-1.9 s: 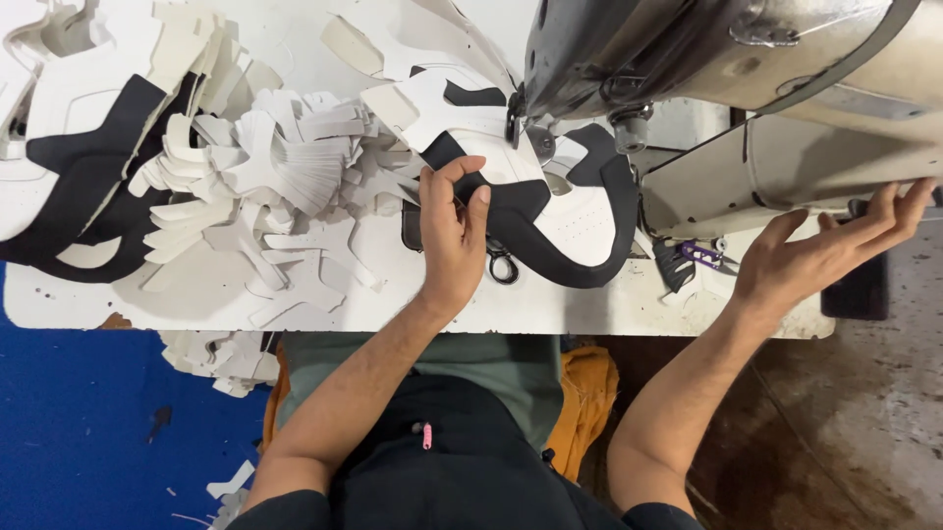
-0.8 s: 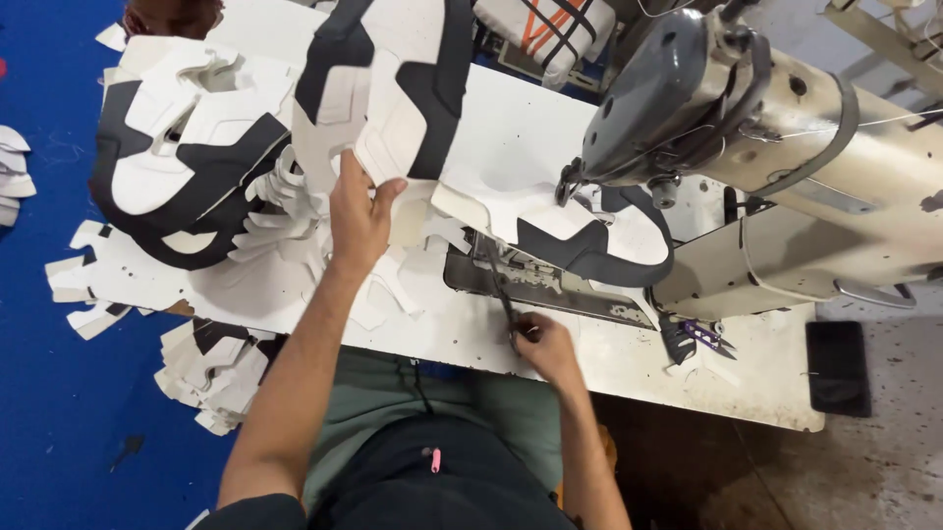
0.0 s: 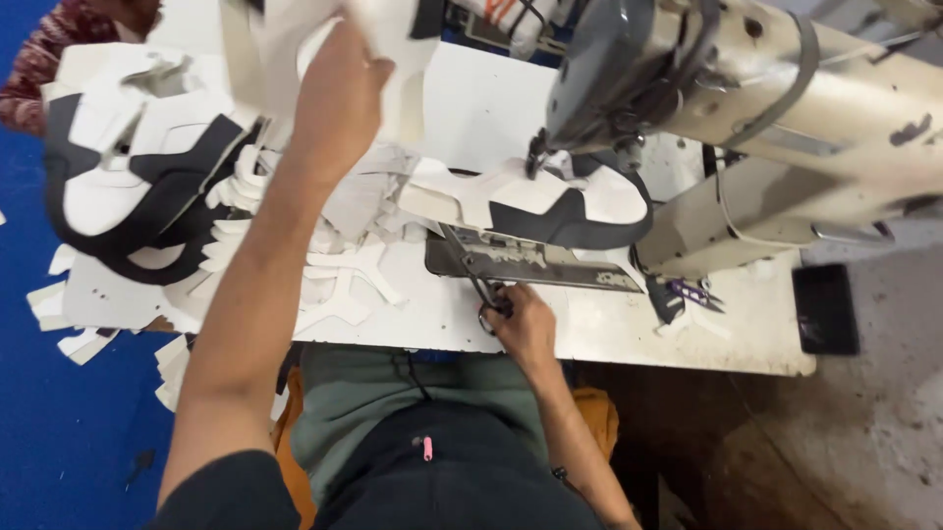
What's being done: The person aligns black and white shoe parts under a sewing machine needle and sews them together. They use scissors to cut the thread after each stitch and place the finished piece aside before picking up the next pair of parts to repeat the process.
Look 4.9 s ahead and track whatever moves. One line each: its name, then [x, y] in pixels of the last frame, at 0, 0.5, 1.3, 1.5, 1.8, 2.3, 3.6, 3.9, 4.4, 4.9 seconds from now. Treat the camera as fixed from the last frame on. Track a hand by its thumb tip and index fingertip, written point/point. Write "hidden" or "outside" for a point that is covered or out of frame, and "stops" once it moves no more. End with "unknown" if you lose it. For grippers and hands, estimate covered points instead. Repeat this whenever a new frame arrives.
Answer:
black and white shoe upper: [533, 203] [548, 209] [539, 182] [534, 174] [526, 179] [531, 187] [546, 193] [539, 187] [522, 185] [522, 185]
black and white shoe upper: [136, 150] [136, 150] [136, 150] [136, 150] [136, 150] [136, 150] [136, 150] [136, 150] [136, 150] [156, 132]
black-handled scissors: [480, 286] [525, 272] stops
left hand: [398, 67]/[369, 14] [523, 250]/[508, 210] [524, 226]/[515, 188] [529, 214]/[520, 179] [524, 202]/[516, 171] [520, 175]/[524, 154] [520, 189]/[518, 207] [513, 176]/[513, 195] [431, 206]/[434, 197] [130, 163]/[63, 176]
right hand: [486, 310]/[498, 295] [567, 247]/[579, 215] [553, 222]/[563, 190] [556, 211]/[566, 178] [555, 204]/[564, 177] [552, 195]/[554, 179] [550, 212]/[560, 182] [760, 233]/[800, 216] [704, 276]/[715, 259] [470, 361]/[459, 352]

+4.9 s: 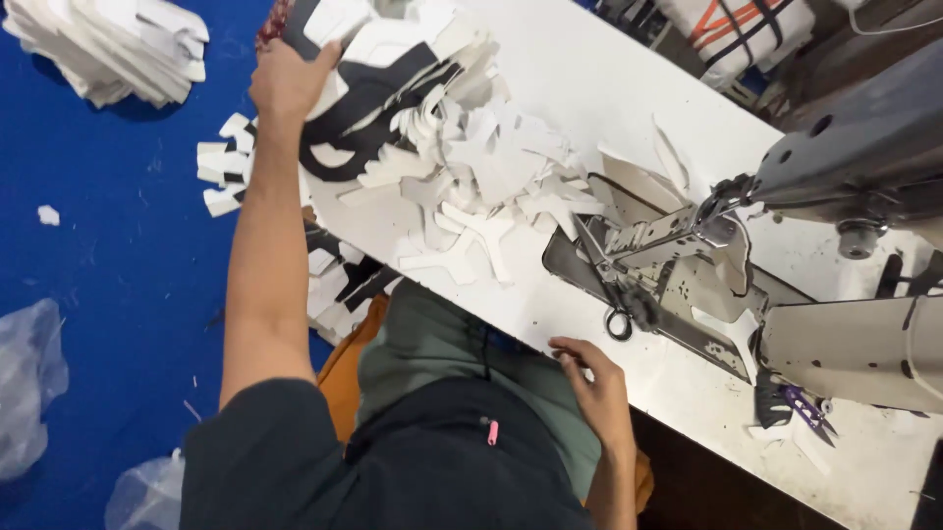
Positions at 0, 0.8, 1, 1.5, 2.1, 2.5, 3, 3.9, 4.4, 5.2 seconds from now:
black and white shoe upper: [361, 32] [627, 303] [621, 303] [606, 315] stops
white Y-shaped shoe piece: hidden hidden hidden [506, 234] [594, 277] stops
left hand: [334, 53]/[279, 48] [598, 339]/[595, 300] [571, 322]/[559, 308] [506, 236]/[507, 227] [575, 281]/[573, 270] [578, 282]/[577, 267] [571, 294]/[568, 276] [562, 288]/[561, 275] [545, 271]/[559, 274] [570, 294]/[569, 285]
right hand: [566, 356]/[557, 342] [665, 358]/[715, 340] [611, 322]/[631, 301] [603, 327]/[609, 310] [610, 332]/[607, 313] [614, 324]/[604, 320] [615, 326]/[608, 313] stops

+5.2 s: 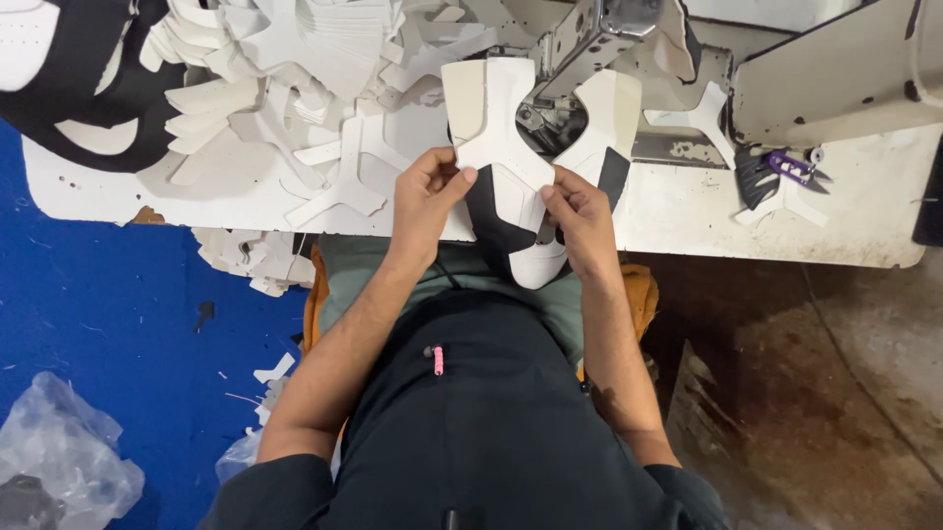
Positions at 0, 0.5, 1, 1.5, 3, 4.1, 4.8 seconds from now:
black and white shoe upper: [533, 171] [532, 173] [533, 173] [533, 172] [534, 174] [535, 180] [540, 199]
white Y-shaped shoe piece: [501, 140] [500, 142] [498, 143] [499, 142] [500, 144] [500, 148] [512, 184]
left hand: [473, 173]/[471, 161] [468, 173]/[469, 161] [468, 173]/[467, 164] [468, 177]/[468, 164] [488, 170]/[482, 155] [497, 169]/[491, 148] [496, 137]/[490, 135]
right hand: [543, 187]/[533, 171] [541, 189]/[535, 170] [542, 186]/[535, 170] [541, 189]/[537, 168] [542, 191]/[537, 173] [538, 199]/[534, 183] [548, 226]/[547, 208]

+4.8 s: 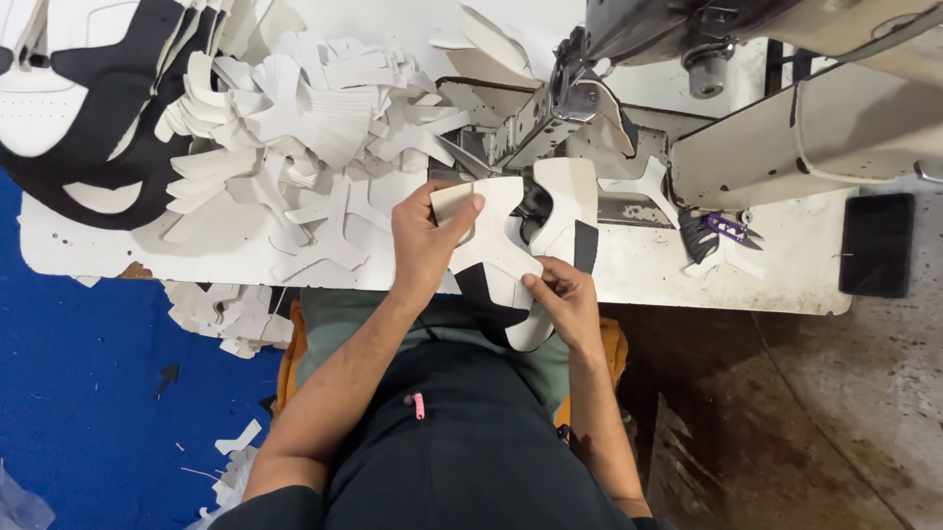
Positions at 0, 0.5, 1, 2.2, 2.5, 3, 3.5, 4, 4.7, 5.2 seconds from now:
black and white shoe upper: [519, 253] [518, 250] [551, 215] [553, 174] [555, 163] [536, 164] [527, 162] [518, 144] [570, 139] [567, 127]
white Y-shaped shoe piece: [494, 240] [497, 234] [570, 171] [579, 117] [591, 98] [604, 97] [614, 89] [587, 68] [568, 44] [556, 30]
left hand: [480, 199]/[474, 198] [481, 192]/[477, 192] [535, 113]/[534, 105] [526, 93]/[527, 81] [530, 69]/[515, 72] [537, 65]/[529, 24] [546, 117]/[524, 84] [537, 76]/[522, 46] [519, 120]/[505, 97] [518, 121]/[511, 100]
right hand: [526, 277]/[524, 262] [527, 279]/[528, 266] [562, 238]/[561, 222] [574, 181]/[570, 169] [583, 159]/[579, 151] [550, 153]/[543, 177] [553, 145]/[542, 170] [550, 105]/[527, 145] [898, 134]/outside [835, 165]/outside

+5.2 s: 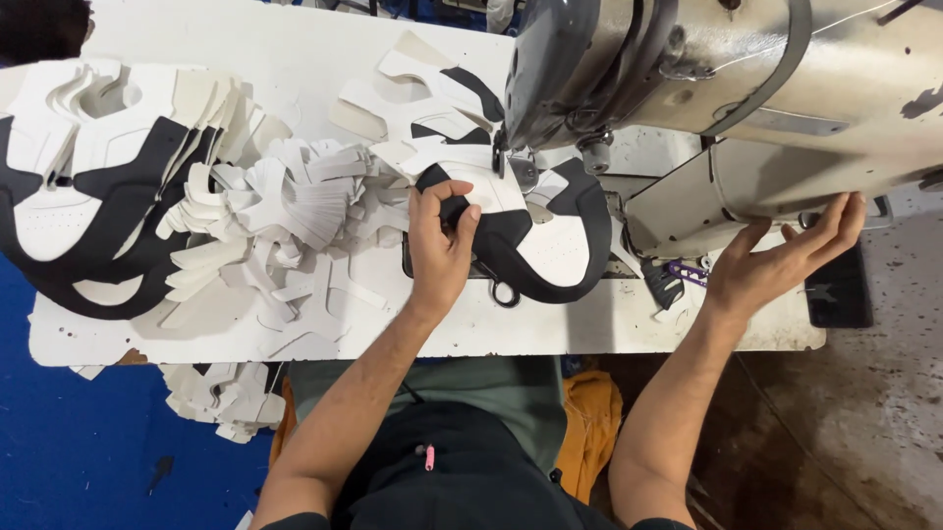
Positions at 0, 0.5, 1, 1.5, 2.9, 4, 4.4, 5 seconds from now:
black and white shoe upper: [430, 94] [430, 94] [286, 59] [252, 169] hidden hidden hidden hidden
black and white shoe upper: [511, 211] [503, 219] [503, 219] [503, 219] [506, 184] [497, 172] [518, 171] [548, 193]
black-handled scissors: [501, 287] [501, 287] [471, 274] [409, 321] [496, 276] stops
white Y-shaped shoe piece: [464, 159] [424, 206] [424, 206] [424, 206] [525, 195] [507, 186] [524, 184] [515, 179]
left hand: [475, 207]/[467, 191] [397, 111]/[382, 90] [348, 130]/[308, 130] [329, 226]/[294, 221] [503, 222]/[483, 191] [491, 205]/[479, 176] [488, 178]/[483, 155] [503, 223]/[495, 205]
right hand: [761, 219]/[839, 193] [743, 255]/[792, 242] [510, 300]/[519, 277] [406, 321]/[434, 315] [539, 213]/[548, 176] [530, 194]/[536, 164] [532, 185]/[535, 165] [530, 211]/[538, 186]

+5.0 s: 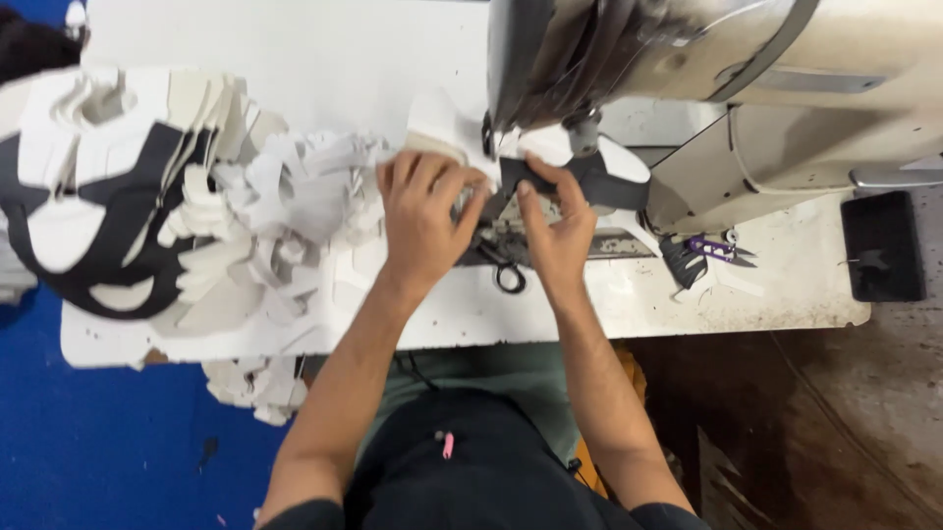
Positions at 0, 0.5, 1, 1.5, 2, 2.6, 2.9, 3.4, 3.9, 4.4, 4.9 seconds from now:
black and white shoe upper: [523, 162] [511, 167] [512, 161] [503, 160] [448, 188] stops
black and white shoe upper: [96, 177] [96, 177] [96, 177] [96, 177] [75, 159] [355, 235] [487, 257] [491, 270] [491, 261] [496, 274] [495, 279]
white Y-shaped shoe piece: [471, 147] [456, 154] [457, 135] [440, 133] hidden hidden hidden hidden hidden hidden hidden
white Y-shaped shoe piece: hidden hidden hidden [351, 287] [351, 287] [351, 287] [351, 287] [351, 287] [351, 289] [380, 281] [463, 251]
left hand: [491, 199]/[481, 179] [452, 165]/[465, 175] [477, 153]/[478, 170] [467, 147]/[469, 173] [72, 158]/[3, 181] [309, 271]/[282, 230] [449, 314]/[445, 276] [353, 312]/[342, 294] [348, 334]/[334, 303] [360, 314]/[361, 305] [432, 277]/[434, 268]
right hand: [522, 183]/[530, 157] [516, 189]/[525, 158] [537, 194]/[545, 152] [763, 181]/[832, 173] [530, 305]/[521, 295] [481, 331]/[467, 290] [566, 303]/[607, 264] [477, 294]/[485, 267] [481, 290]/[485, 264] [495, 299]/[495, 279] [512, 296]/[498, 278]

